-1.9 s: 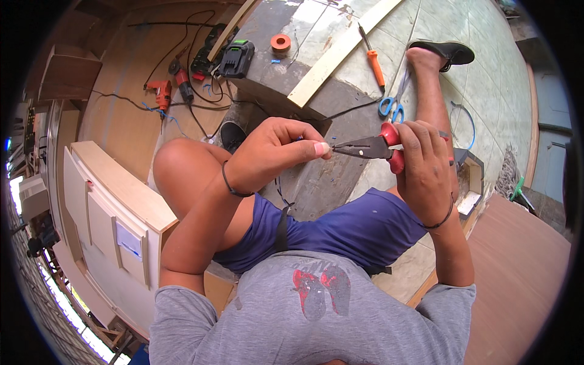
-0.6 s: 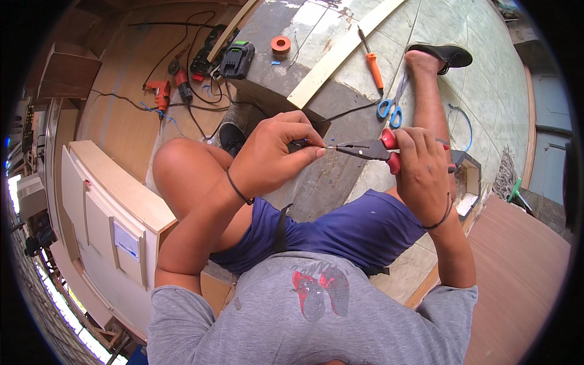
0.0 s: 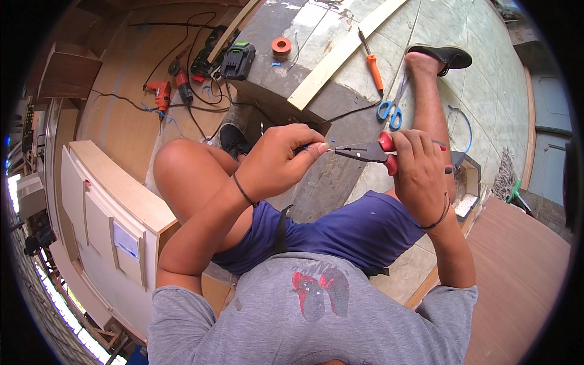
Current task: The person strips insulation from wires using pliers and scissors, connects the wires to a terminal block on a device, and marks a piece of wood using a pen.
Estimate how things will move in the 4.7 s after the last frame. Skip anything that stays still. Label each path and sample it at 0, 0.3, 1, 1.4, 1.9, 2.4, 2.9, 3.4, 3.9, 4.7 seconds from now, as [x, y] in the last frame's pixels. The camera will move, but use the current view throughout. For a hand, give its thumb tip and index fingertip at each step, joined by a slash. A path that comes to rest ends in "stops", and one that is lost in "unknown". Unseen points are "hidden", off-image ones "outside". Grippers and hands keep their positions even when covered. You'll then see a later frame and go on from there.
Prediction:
red-handled pliers: [377, 152] [378, 151] [376, 152] [378, 145] [376, 149] [358, 150] [369, 160] stops
blue-handled scissors: [394, 103] [394, 103] [394, 103] [394, 103] [394, 103] [394, 103] [392, 104] [386, 118] [299, 148] [280, 154]
short blue and black-white wires: [325, 147] [326, 147] [326, 145] [326, 143] [326, 144] [314, 122] [296, 113] [287, 115] [298, 118] [298, 130]
left hand: [321, 152]/[320, 148] [322, 152]/[321, 148] [319, 148]/[322, 144] [319, 147]/[319, 144] [317, 149]/[320, 143] [311, 130]/[313, 126] [297, 115]/[299, 112] [289, 118]/[289, 115] [290, 124]/[292, 118] [294, 138]/[295, 128]
right hand: [393, 154]/[394, 135] [393, 154]/[394, 135] [395, 165]/[390, 138] [399, 152]/[394, 123] [394, 157]/[391, 132] [370, 168]/[358, 152] [381, 117]/[387, 115] [380, 116]/[389, 122] [336, 197]/[324, 152] [313, 204]/[310, 161]

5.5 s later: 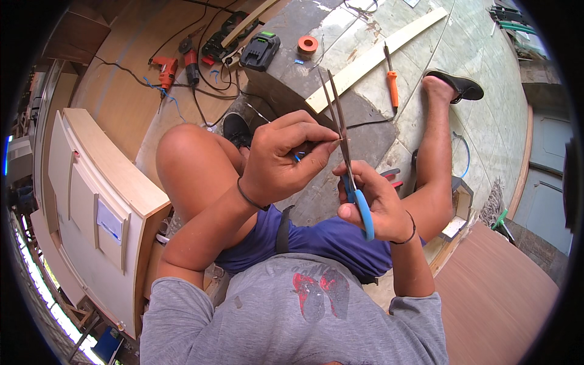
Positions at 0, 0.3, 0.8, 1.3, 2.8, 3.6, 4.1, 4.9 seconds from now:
blue-handled scissors: [349, 169] [351, 170] [349, 172] [351, 171] [350, 172] [365, 171] [393, 142] [378, 139]
short blue and black-white wires: [336, 140] [337, 141] [335, 143] [337, 144] [332, 148] [338, 147] [343, 152] [340, 147]
left hand: [327, 146]/[332, 138] [329, 146]/[332, 139] [328, 149]/[331, 142] [330, 151]/[333, 144] [324, 154]/[328, 148] [330, 153]/[330, 149] [336, 153]/[340, 158] [337, 148]/[338, 148]
right hand: [336, 210]/[336, 173] [336, 210]/[336, 174] [335, 210]/[335, 179] [336, 212]/[337, 179] [338, 220]/[339, 181] [343, 219]/[340, 171] [346, 165]/[369, 128] [343, 167]/[358, 131]

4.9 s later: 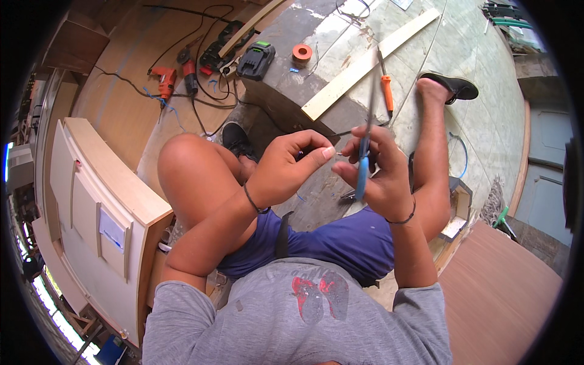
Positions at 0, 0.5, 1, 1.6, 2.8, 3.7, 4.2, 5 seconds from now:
blue-handled scissors: [366, 142] [339, 169] [339, 170] [338, 172] [341, 173] [341, 171] [375, 138] [362, 128]
short blue and black-white wires: [335, 152] [331, 141] [328, 147] [328, 151] [326, 144] [322, 142] [302, 136] [326, 147]
left hand: [331, 153]/[333, 154] [323, 145]/[325, 143] [323, 149]/[322, 148] [323, 156]/[320, 156] [323, 147]/[323, 147] [323, 142]/[323, 145] [316, 147]/[314, 125] [319, 154]/[322, 144]
right hand: [338, 172]/[351, 136] [327, 214]/[325, 175] [328, 216]/[329, 177] [330, 219]/[329, 184] [334, 222]/[333, 188] [332, 208]/[334, 182] [342, 158]/[357, 131] [334, 146]/[347, 118]

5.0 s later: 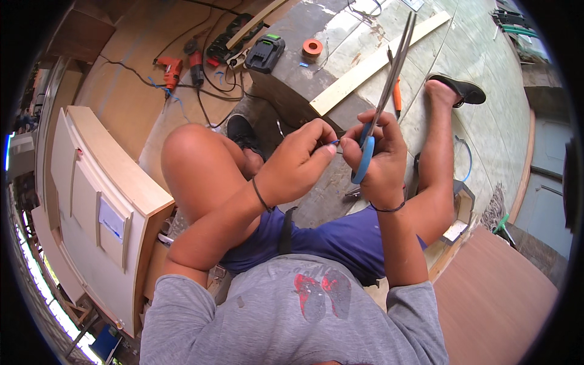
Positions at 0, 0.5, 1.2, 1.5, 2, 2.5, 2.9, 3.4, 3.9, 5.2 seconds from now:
blue-handled scissors: [372, 126] [350, 164] [345, 163] [346, 165] [345, 169] [346, 171] [347, 172] [350, 175] [347, 174] [391, 140]
short blue and black-white wires: [334, 143] [333, 128] [333, 135] [333, 137] [333, 141] [333, 143] [333, 146] [337, 146] [334, 145] [335, 140]
left hand: [327, 150]/[330, 140] [328, 130]/[327, 130] [328, 136]/[328, 134] [327, 140]/[327, 135] [329, 143]/[328, 140] [328, 145]/[328, 145] [329, 149]/[329, 147] [333, 148]/[333, 150] [332, 148]/[333, 149] [327, 143]/[332, 139]
right hand: [344, 143]/[358, 115] [336, 202]/[339, 168] [331, 196]/[334, 172] [332, 199]/[334, 174] [336, 210]/[333, 177] [339, 212]/[334, 177] [337, 213]/[338, 185] [344, 219]/[335, 180] [337, 218]/[335, 183] [355, 147]/[353, 136]

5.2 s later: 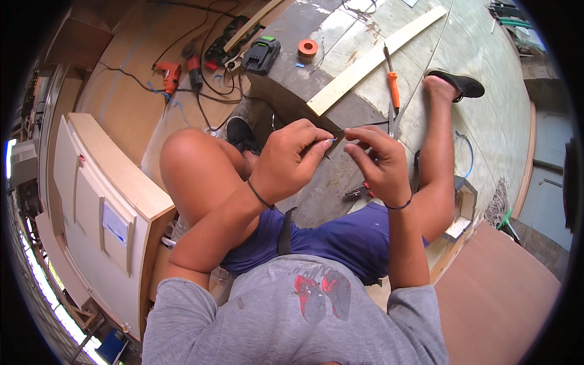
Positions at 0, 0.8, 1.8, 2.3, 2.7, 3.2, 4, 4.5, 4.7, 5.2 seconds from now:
short blue and black-white wires: [331, 140] [337, 143] [333, 143] [325, 149] [334, 142] [340, 137] [351, 122] [354, 152] [334, 219] [350, 168]
blue-backed LED strip with leads: [472, 152] [472, 152] [472, 152] [472, 152] [472, 152] [471, 157] [458, 112] [334, 98] [334, 117] [354, 200]
left hand: [323, 143]/[328, 139] [328, 146]/[330, 144] [329, 145]/[330, 141] [321, 148]/[323, 148] [334, 137]/[335, 135] [339, 129]/[339, 129] [366, 140]/[362, 115] [361, 154]/[367, 160] [353, 150]/[353, 156] [361, 184]/[372, 178]
right hand: [352, 146]/[350, 136] [348, 153]/[349, 142] [341, 161]/[345, 160] [352, 157]/[361, 155] [461, 151]/[457, 150] [444, 150]/[445, 148] [519, 133]/[515, 120] [421, 207]/[422, 195] [411, 190]/[419, 175] [436, 151]/[437, 132]

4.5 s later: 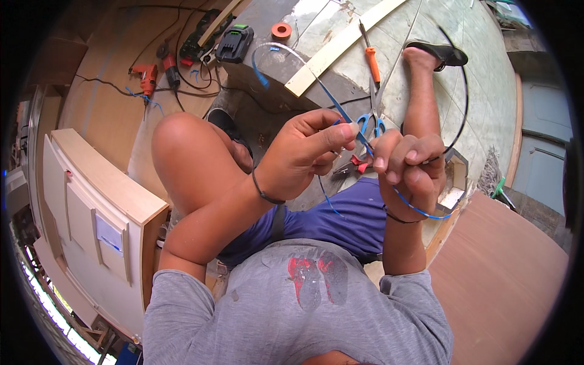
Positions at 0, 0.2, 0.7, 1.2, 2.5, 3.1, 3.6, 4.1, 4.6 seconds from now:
short blue and black-white wires: [336, 123] [322, 194] [333, 139] [333, 145] [273, 81] [292, 63] [302, 69] [311, 75] [273, 62]
blue-backed LED strip with leads: [308, 69] [310, 89] [341, 173] [357, 158] [465, 114] [463, 109] stops
long pale wood strip: [338, 44] [338, 44] [338, 44] [338, 44] [338, 44] [338, 44] [353, 57] stops
left hand: [343, 123]/[350, 130] [334, 120]/[335, 127] [346, 154]/[357, 148] [345, 161]/[352, 157] [277, 82]/[279, 81] [292, 65]/[289, 63] [314, 85]/[310, 84] [312, 60]/[309, 58] [265, 60]/[262, 55]
right hand: [412, 172]/[412, 158] [399, 153]/[406, 137] [422, 112]/[420, 94] [425, 126]/[424, 109] [471, 133]/[466, 124] [402, 107]/[397, 103] [394, 110]/[394, 106] [391, 115]/[391, 111] [390, 116]/[390, 111]

